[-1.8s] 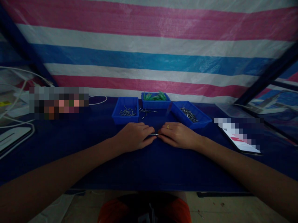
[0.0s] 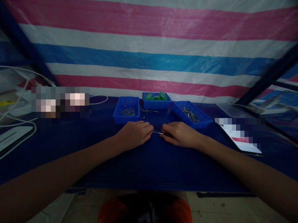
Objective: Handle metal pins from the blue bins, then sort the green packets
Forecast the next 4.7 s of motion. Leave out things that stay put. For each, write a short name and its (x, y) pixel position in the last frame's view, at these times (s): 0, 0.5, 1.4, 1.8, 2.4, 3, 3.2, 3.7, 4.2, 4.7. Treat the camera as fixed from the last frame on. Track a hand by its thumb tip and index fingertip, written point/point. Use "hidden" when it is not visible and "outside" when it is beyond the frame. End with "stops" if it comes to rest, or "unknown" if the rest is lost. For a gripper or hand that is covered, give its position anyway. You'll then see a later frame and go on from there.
right hand: (162, 137)/(164, 136) (162, 137)/(164, 135) (163, 134)/(165, 134) (162, 134)/(164, 133) (163, 135)/(164, 135) (162, 135)/(164, 135) (161, 138)/(164, 138) (163, 146)/(155, 138) (164, 143)/(154, 135) (165, 139)/(155, 133)

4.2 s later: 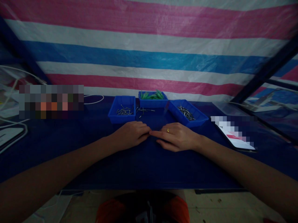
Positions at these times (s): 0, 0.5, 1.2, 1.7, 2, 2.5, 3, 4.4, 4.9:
thin metal pin: hidden hidden (148, 122) (151, 110) (152, 108) (152, 104) (153, 106) (154, 123) (153, 124)
left hand: (148, 135)/(147, 136) (148, 134)/(148, 134) (149, 124)/(149, 124) (148, 120)/(148, 108) (149, 122)/(149, 107) (147, 121)/(145, 104) (151, 126)/(147, 105) (149, 123)/(150, 123) (150, 125)/(148, 122)
right hand: (159, 141)/(149, 134) (160, 138)/(150, 132) (160, 135)/(149, 124) (159, 133)/(153, 112) (157, 135)/(155, 108) (160, 122)/(158, 103) (166, 112)/(159, 105) (159, 124)/(160, 123) (158, 126)/(159, 125)

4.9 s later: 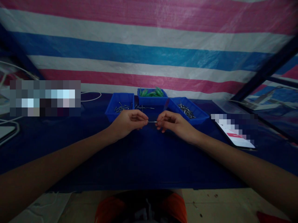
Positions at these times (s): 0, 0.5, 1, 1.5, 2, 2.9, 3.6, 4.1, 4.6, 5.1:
left hand: (150, 123)/(147, 120) (148, 125)/(147, 121) (147, 126)/(148, 123) (148, 130)/(155, 119) (145, 131)/(144, 129) (145, 126)/(139, 117) (144, 127)/(137, 117) (144, 127)/(139, 118) (144, 126)/(140, 114) (145, 127)/(140, 117)
right hand: (158, 125)/(159, 123) (160, 127)/(158, 128) (158, 134)/(151, 134) (163, 115)/(167, 98) (156, 130)/(151, 121) stops

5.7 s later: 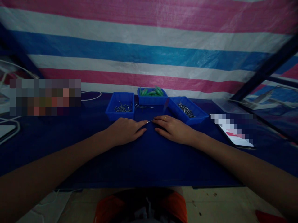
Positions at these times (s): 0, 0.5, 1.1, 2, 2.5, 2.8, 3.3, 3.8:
left hand: (145, 130)/(147, 121) (145, 130)/(147, 123) (142, 127)/(141, 127) (144, 126)/(143, 125) (144, 128)/(145, 129) stops
right hand: (156, 130)/(152, 122) (156, 131)/(151, 125) (156, 132)/(150, 129) (157, 133)/(151, 129) (156, 133)/(150, 130) (158, 130)/(151, 129) stops

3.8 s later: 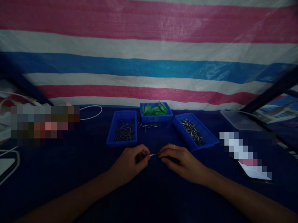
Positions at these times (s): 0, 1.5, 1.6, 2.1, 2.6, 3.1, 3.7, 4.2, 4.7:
right hand: (163, 160)/(158, 160) (164, 156)/(161, 155) (163, 155)/(162, 156) (163, 156)/(163, 160) (162, 159)/(161, 162) (162, 157)/(161, 160) stops

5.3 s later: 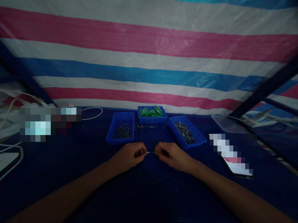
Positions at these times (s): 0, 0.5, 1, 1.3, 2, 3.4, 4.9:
thin metal pin: (150, 152) (151, 150) (151, 145) hidden hidden hidden hidden
thin metal pin: (149, 127) (149, 127) (149, 127) (149, 127) (149, 127) hidden (152, 152)
left hand: (146, 155)/(145, 156) (147, 151)/(144, 158) (147, 148)/(144, 156) (147, 155)/(145, 159) (145, 159)/(144, 159) (146, 158)/(146, 155) (146, 154)/(146, 155)
right hand: (157, 154)/(158, 156) (156, 153)/(155, 151) (157, 150)/(155, 152) (172, 130)/(176, 118) (155, 154)/(149, 146) (159, 155)/(154, 152) (158, 154)/(157, 157)

